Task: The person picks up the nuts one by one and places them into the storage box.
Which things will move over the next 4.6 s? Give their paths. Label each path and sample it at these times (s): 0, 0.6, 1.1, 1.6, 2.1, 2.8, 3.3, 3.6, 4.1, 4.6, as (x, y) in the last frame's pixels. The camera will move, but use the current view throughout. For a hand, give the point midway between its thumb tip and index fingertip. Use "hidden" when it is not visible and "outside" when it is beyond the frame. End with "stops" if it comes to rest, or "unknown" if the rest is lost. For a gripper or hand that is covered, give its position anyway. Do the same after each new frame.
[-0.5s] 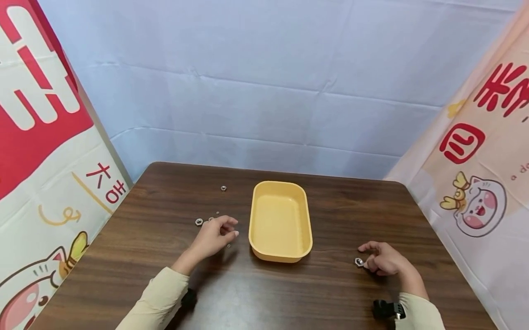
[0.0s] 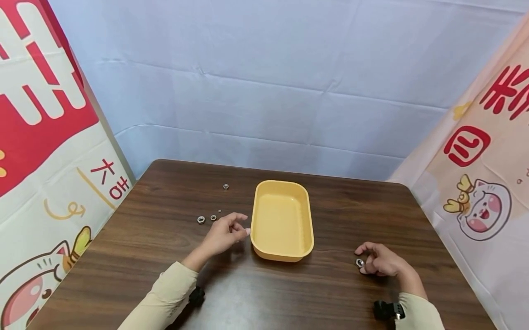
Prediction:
large steel hex nut: (360, 262) (360, 262) (360, 261) (361, 258) (364, 254) (357, 243) (352, 235) (345, 229) (332, 221) (321, 215)
right hand: (364, 263) (365, 265) (364, 265) (369, 262) (372, 257) (363, 246) (357, 237) (350, 232) (336, 225) (326, 218)

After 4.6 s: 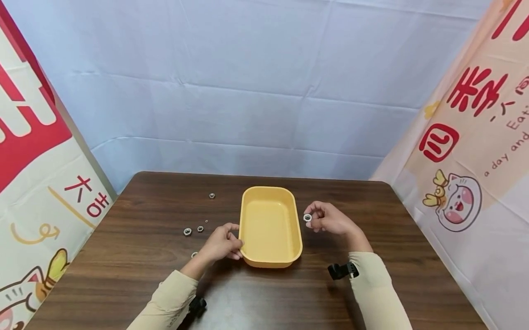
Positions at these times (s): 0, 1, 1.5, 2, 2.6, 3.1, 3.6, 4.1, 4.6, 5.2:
large steel hex nut: (308, 218) (290, 214) (277, 215) (270, 222) (262, 230) stops
right hand: (313, 220) (296, 216) (283, 215) (283, 220) (279, 218) (280, 217) (292, 220) (299, 223) (306, 225) (305, 234)

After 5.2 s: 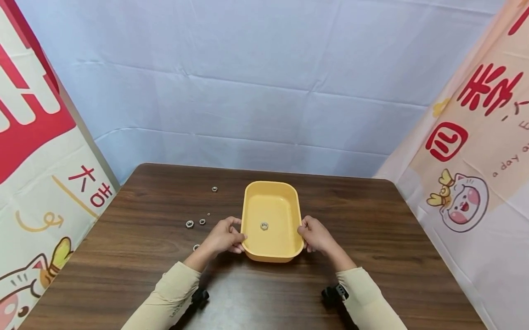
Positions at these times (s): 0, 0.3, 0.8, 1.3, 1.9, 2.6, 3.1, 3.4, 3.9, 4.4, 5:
large steel hex nut: (196, 247) (196, 247) (196, 247) (196, 247) (196, 247) (196, 247) (198, 249) (198, 246) (198, 243) (209, 234) (223, 226)
left hand: (251, 230) (251, 229) (247, 234) (238, 238) (225, 238) (207, 248) (204, 253) (203, 249) (204, 246) (213, 236) (229, 229)

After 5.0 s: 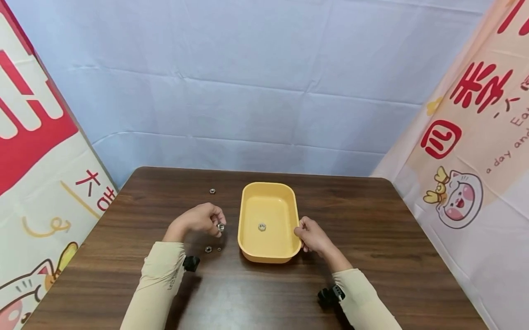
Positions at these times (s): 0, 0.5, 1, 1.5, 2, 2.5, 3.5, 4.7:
large steel hex nut: (221, 227) (234, 221) (245, 215) (258, 213) (258, 220) (280, 227) stops
left hand: (227, 231) (239, 224) (252, 218) (264, 217) (266, 218) (272, 215) (278, 215) (253, 224)

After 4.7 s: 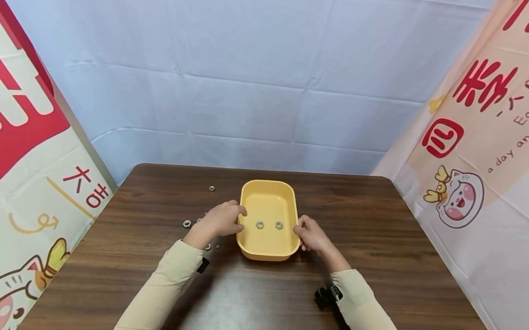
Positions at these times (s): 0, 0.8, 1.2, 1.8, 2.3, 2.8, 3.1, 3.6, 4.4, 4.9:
medium steel hex nut: (207, 247) (207, 247) (207, 247) (207, 247) (207, 247) (207, 246) (207, 248) (205, 244) (215, 235) (221, 228)
left hand: (252, 221) (231, 231) (224, 237) (212, 247) (213, 250) (213, 248) (213, 250) (208, 247) (217, 237) (224, 230)

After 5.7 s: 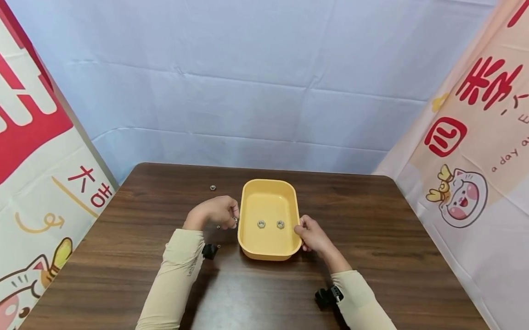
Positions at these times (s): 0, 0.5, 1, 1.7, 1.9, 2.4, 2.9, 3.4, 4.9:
medium steel hex nut: (236, 219) (242, 217) (247, 214) (259, 213) (262, 214) (263, 216) (274, 225) (286, 233) (286, 233)
left hand: (240, 222) (246, 219) (251, 216) (262, 214) (265, 214) (267, 213) (270, 218) (275, 218) (273, 208)

